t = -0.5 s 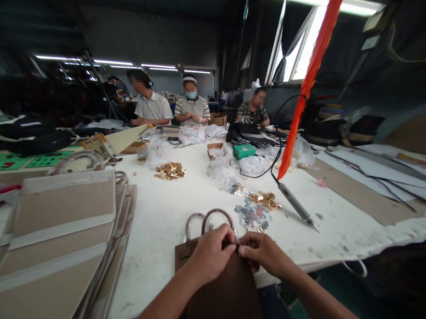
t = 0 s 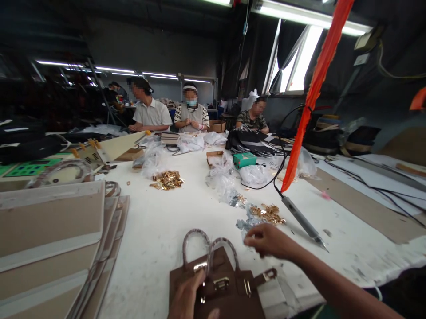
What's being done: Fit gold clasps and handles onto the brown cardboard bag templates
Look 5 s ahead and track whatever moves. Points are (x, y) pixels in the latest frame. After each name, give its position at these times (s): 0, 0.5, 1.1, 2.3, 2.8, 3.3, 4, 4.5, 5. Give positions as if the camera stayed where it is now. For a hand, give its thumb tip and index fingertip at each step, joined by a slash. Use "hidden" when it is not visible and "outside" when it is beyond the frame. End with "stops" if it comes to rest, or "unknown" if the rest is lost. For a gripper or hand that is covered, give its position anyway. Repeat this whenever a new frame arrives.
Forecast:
brown bag template with handle: outside (234, 314) outside stops
brown bag template with handle: (183, 282) (183, 282) (183, 282) outside outside outside outside (195, 312) (201, 279)
right hand: (247, 239)/(249, 243) (245, 202)/(245, 200) (202, 275)/(203, 266) (190, 312)/(186, 297) (191, 318)/(188, 306) (187, 318)/outside (184, 316)/(179, 302) (185, 297)/(182, 290) (238, 195)/(238, 192)

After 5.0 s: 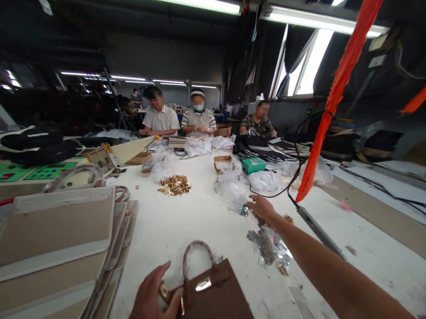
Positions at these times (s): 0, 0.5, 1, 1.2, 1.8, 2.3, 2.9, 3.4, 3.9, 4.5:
brown bag template with handle: (213, 297) outside outside outside outside outside outside outside outside outside
left hand: (174, 284)/(167, 265) (218, 285)/(219, 271) (217, 286)/(215, 285) (220, 276)/(220, 278) (214, 277)/(214, 269) (219, 291)/(215, 270) (226, 281)/(225, 277) (223, 277)/(218, 273) (222, 296)/(214, 281) (221, 294)/(217, 285)
right hand: (250, 202)/(249, 199) (244, 224)/(246, 224) (233, 288)/(229, 295) (230, 295)/(222, 298) (227, 276)/(224, 273) (235, 281)/(226, 278) (233, 281)/(223, 274) (235, 280)/(225, 276) (238, 289)/(231, 287) (236, 293)/(228, 290)

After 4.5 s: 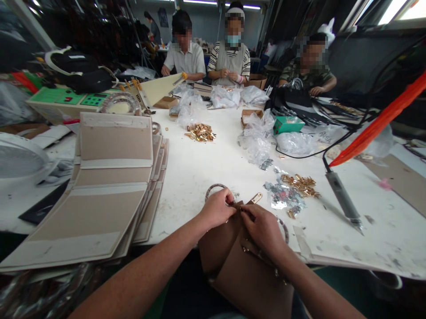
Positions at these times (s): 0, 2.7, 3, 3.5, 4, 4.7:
brown bag template with handle: (218, 241) (225, 223) stops
small gold clasp: hidden (308, 197) (263, 232) (251, 245) (251, 245) (254, 251)
left hand: (232, 211)/(230, 205) (233, 227)/(228, 220) (269, 239)/(261, 221) (256, 253)/(250, 235) (253, 252)/(247, 234) (257, 256)/(252, 244)
right hand: (244, 213)/(238, 210) (309, 200)/(308, 202) (266, 246)/(263, 244) (260, 255)/(258, 254) (258, 253)/(256, 253) (264, 267)/(259, 276)

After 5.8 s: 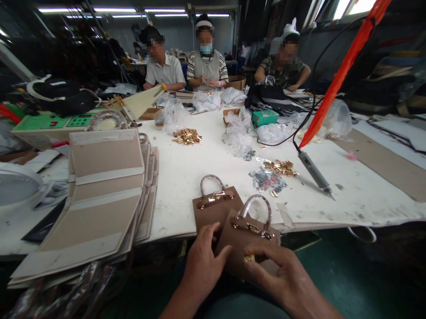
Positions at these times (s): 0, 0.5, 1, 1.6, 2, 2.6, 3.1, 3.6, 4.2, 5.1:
brown bag template with handle: (248, 248) (253, 261) (257, 250) (253, 244) (251, 241) (248, 240) (248, 240) (248, 241) (248, 243) (247, 245)
small gold clasp: (249, 259) (248, 239) (268, 226) (267, 225) (260, 219) (252, 218) (251, 218) (250, 218) (248, 219) hidden
left hand: (225, 246)/(222, 225) (248, 240)/(243, 230) (249, 230)/(245, 220) (247, 218)/(241, 220) (241, 213)/(241, 217) (240, 212)/(242, 213) (240, 211)/(242, 214) (240, 212)/(242, 214) (239, 213)/(240, 216) (237, 216)/(241, 217)
right hand: (251, 258)/(249, 256) (249, 244)/(244, 241) (268, 230)/(263, 226) (269, 229)/(263, 221) (263, 223)/(258, 217) (256, 220)/(252, 217) (255, 220)/(251, 219) (253, 221)/(251, 221) (252, 221)/(254, 225) (256, 227)/(249, 223)

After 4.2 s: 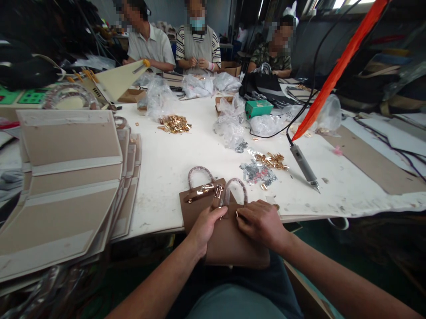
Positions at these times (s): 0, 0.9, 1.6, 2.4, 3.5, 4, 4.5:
brown bag template with handle: (236, 237) (235, 241) (235, 241) (189, 243) outside outside outside
brown bag template with handle: (200, 206) (200, 206) (200, 206) (200, 206) (200, 206) (200, 206) (212, 211)
left hand: (228, 208)/(229, 211) (226, 211)/(230, 211) (226, 211)/(229, 213) (141, 252)/(172, 184) outside unknown
right hand: (241, 216)/(243, 219) (245, 222)/(238, 218) (243, 219)/(239, 222) (197, 264)/(190, 215) (83, 162)/(92, 140) (268, 163)/(264, 164) (265, 158)/(264, 158)

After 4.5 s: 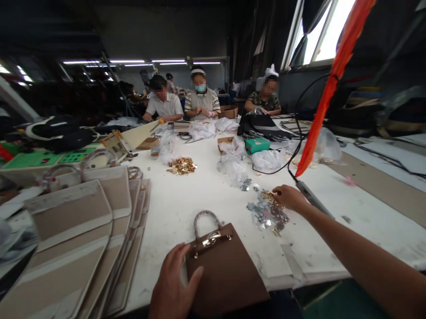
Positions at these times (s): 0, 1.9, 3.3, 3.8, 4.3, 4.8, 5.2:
brown bag template with handle: (223, 270) hidden (218, 270) (218, 270) (218, 270) (217, 277) (226, 286)
small gold clasp: hidden (299, 203) (234, 297) (236, 306) (230, 274) (218, 261) (210, 252)
right hand: (275, 196)/(273, 195) (302, 207)/(298, 202) (238, 316)/(241, 314) (240, 299)/(242, 312) (232, 278)/(231, 277) (217, 271)/(218, 271) (214, 253)/(214, 250)

